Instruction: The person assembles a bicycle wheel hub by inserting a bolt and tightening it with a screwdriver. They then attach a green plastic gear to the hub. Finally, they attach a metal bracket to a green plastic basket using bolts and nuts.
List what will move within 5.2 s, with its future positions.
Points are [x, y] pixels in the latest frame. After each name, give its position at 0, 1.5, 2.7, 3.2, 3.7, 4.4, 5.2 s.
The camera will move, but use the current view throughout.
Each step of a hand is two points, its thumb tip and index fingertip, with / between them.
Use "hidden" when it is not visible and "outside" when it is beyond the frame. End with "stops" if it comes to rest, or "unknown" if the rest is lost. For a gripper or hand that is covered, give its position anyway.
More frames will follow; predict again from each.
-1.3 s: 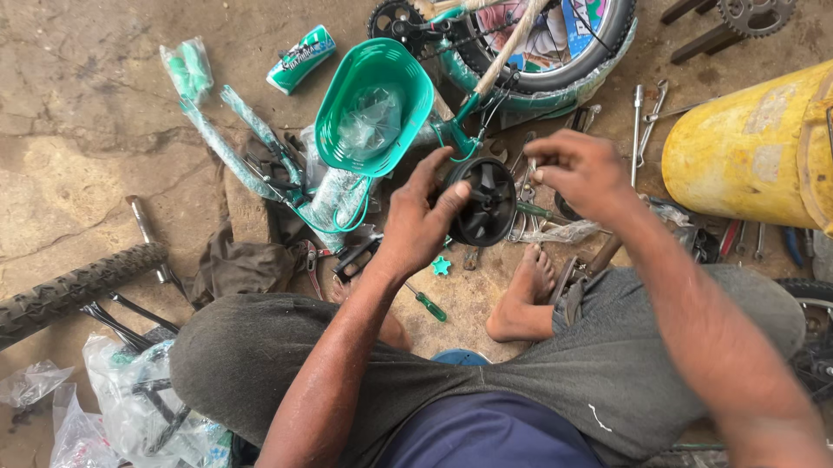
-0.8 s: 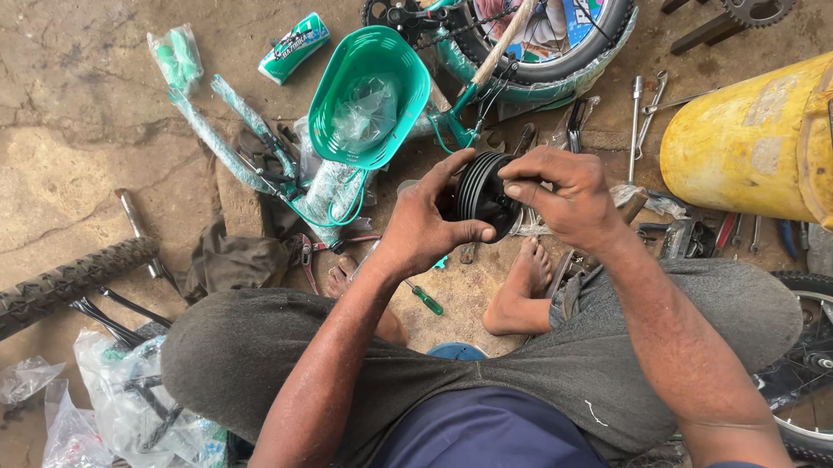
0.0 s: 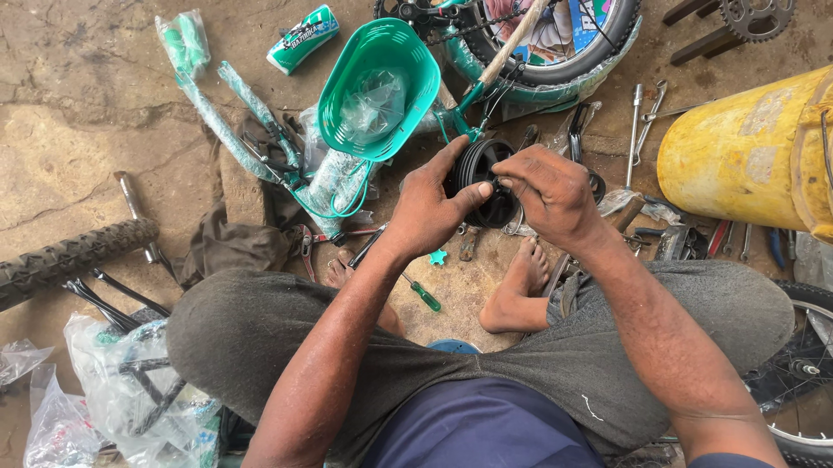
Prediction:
black training wheel with bracket: [488, 183] [477, 185] [453, 191] [448, 186] [418, 162] [414, 157] [420, 155]
green-handled screwdriver: [416, 287] [416, 287] [416, 287] [416, 287] [402, 275] [536, 225] [485, 247]
metal axle bolt: [498, 183] [480, 185] [459, 190] [451, 188] [421, 163] [420, 161] [434, 162]
left hand: [488, 192]/[462, 138] [460, 178]/[450, 142] [440, 191]/[436, 168] [439, 188]/[425, 168] [408, 168]/[393, 150] [406, 166]/[387, 140] [417, 170]/[391, 152]
right hand: [503, 179]/[500, 169] [505, 159]/[508, 130] [473, 147]/[449, 144] [470, 141]/[455, 141] [406, 295]/[410, 280] [559, 262]/[547, 221] [494, 275]/[490, 240]

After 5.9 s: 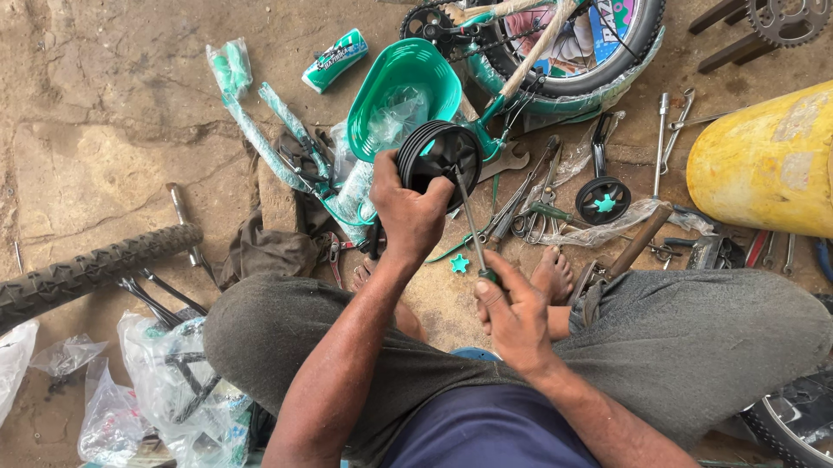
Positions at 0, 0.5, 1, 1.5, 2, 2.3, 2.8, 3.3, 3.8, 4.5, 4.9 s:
black training wheel with bracket: [440, 165] [500, 217] [524, 220] [535, 231] [540, 236] [535, 234] [526, 227] [540, 233] [538, 232] [524, 223] [538, 221]
green-handled screwdriver: [482, 260] [551, 251] [673, 268] [672, 226] [669, 208] [659, 219] [638, 255] [687, 232] [695, 271] [641, 289] [615, 315]
metal axle bolt: [454, 169] [482, 191] [513, 216] [545, 242] [549, 249] [541, 245] [533, 233] [549, 242] [546, 238] [530, 225] [546, 226]
left hand: [436, 177]/[412, 161] [501, 224]/[479, 194] [511, 224]/[497, 195] [523, 244]/[508, 209] [528, 252]/[511, 211] [521, 249]/[506, 210] [512, 237]/[499, 206] [529, 247]/[512, 210] [526, 245]/[508, 209] [520, 227]/[496, 200] [530, 229]/[504, 197]
right hand: [480, 290]/[482, 258] [538, 253]/[528, 220] [698, 312]/[689, 261] [707, 246]/[689, 217] [709, 221]/[693, 200] [688, 234]/[680, 210] [640, 269]/[639, 250] [711, 256]/[715, 228] [737, 317]/[678, 247] [669, 321]/[652, 280] [596, 328]/[580, 260]

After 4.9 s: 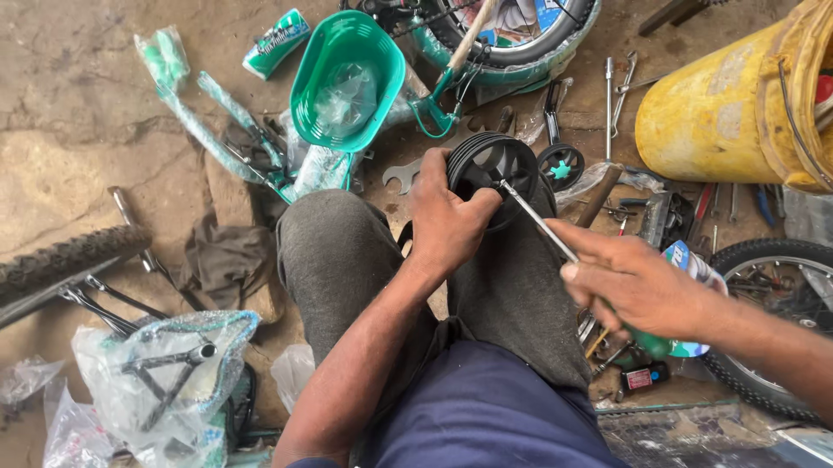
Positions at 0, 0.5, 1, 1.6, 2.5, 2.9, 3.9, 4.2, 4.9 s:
black training wheel with bracket: [493, 179] [489, 179] [494, 178] [414, 155] [368, 139] [372, 132] [365, 120] stops
green-handled screwdriver: [575, 263] [551, 217] [626, 217] [534, 147] [479, 161] [494, 140] [479, 143] [475, 138] [469, 153]
left hand: [486, 187]/[460, 160] [479, 186]/[461, 164] [482, 190]/[461, 158] [414, 156]/[382, 142] [368, 147]/[341, 136] [372, 134]/[346, 126] [364, 129]/[336, 121] stops
right hand: [557, 274]/[538, 215] [575, 250]/[537, 190] [616, 229]/[579, 181] [453, 172]/[441, 143] [403, 171]/[415, 162] [382, 188]/[424, 113] [376, 170]/[415, 130] [375, 166]/[406, 97] [403, 144]/[407, 106]

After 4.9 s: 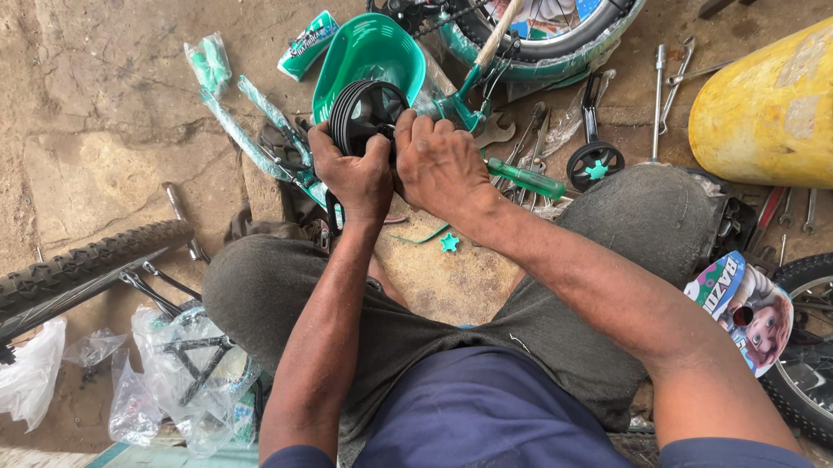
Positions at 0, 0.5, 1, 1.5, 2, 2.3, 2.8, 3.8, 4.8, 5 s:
black training wheel with bracket: [371, 124] [367, 130] [371, 125] [378, 124] [385, 124] [379, 120] [380, 123] [377, 120] [370, 141] [388, 153]
green-handled screwdriver: [482, 162] [478, 170] [511, 180] [503, 159] [491, 180] [483, 178] [483, 177] [457, 177] [451, 186] [443, 208]
left hand: [371, 141]/[342, 128] [367, 141]/[341, 130] [356, 135]/[344, 117] [378, 138]/[348, 125] [389, 145]/[356, 131] [384, 143]/[348, 128] [383, 144]/[352, 129] [380, 140]/[348, 131] [368, 153]/[342, 141] [390, 162]/[359, 146]
right hand: [413, 152]/[417, 113] [384, 181]/[407, 145] [449, 153]/[472, 158] [430, 143]/[431, 126] [429, 148]/[428, 145] [424, 148]/[425, 145] [416, 146]/[419, 142] [405, 146]/[403, 126] [409, 170]/[406, 159] [420, 182]/[410, 164]

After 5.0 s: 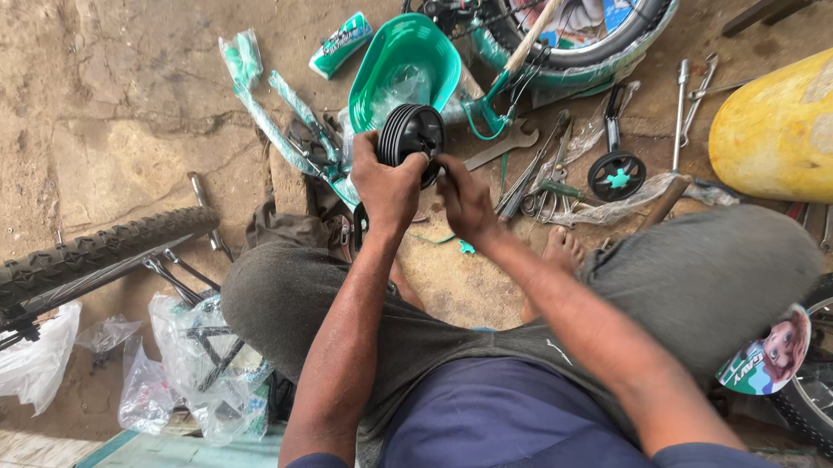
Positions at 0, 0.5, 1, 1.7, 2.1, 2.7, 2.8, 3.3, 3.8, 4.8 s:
black training wheel with bracket: [411, 144] [422, 123] [474, 131] [475, 146] [476, 154] [487, 171] stops
green-handled screwdriver: [466, 202] [457, 313] stops
green star-shaped plastic cap: [467, 246] [467, 246] [502, 200] [558, 127] [545, 139] [526, 146] [522, 153] [494, 173] stops
metal axle bolt: hidden [431, 128] [481, 135] [476, 147] [477, 156] [488, 171] [487, 171] hidden hidden hidden
left hand: [413, 153]/[382, 136] [410, 130]/[395, 102] [454, 111]/[451, 102] [422, 103]/[440, 136] [434, 115]/[451, 140] [452, 116]/[474, 141] [445, 110]/[476, 136] [440, 106]/[474, 136] [462, 113]/[468, 151] [470, 115]/[471, 154]
right hand: [440, 175]/[431, 157] [461, 278]/[453, 265] [474, 238]/[474, 231] [570, 140]/[549, 97] [572, 130]/[544, 111] [518, 166]/[518, 137] [513, 173]/[518, 143] [492, 202]/[493, 186] [493, 204]/[499, 194] [495, 197]/[497, 190]

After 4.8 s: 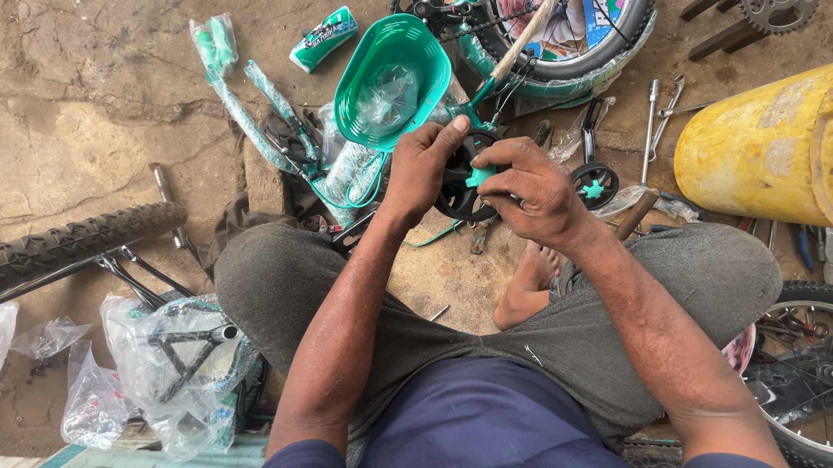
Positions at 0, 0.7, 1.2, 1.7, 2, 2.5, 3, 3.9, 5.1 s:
black training wheel with bracket: [469, 177] [470, 170] [470, 169] [469, 168] [464, 156] [468, 150] [461, 139] [461, 144] [474, 149]
green star-shaped plastic cap: [482, 175] [476, 188] [486, 173] [482, 167] [487, 158] [505, 151] [478, 151] [482, 152] [474, 158]
left hand: [461, 120]/[458, 158] [472, 136]/[458, 144] [471, 131]/[461, 146] [471, 133]/[457, 141] [463, 128]/[449, 130] [457, 120]/[448, 125] [447, 123]/[435, 115] [448, 136]/[434, 124] [492, 164]/[445, 119]
right hand: [483, 198]/[487, 191] [482, 206]/[481, 190] [486, 196]/[489, 177] [482, 190]/[490, 167] [482, 185]/[492, 163] [510, 167]/[514, 139] [480, 169]/[483, 147] [476, 174]/[498, 117] [479, 162]/[489, 105]

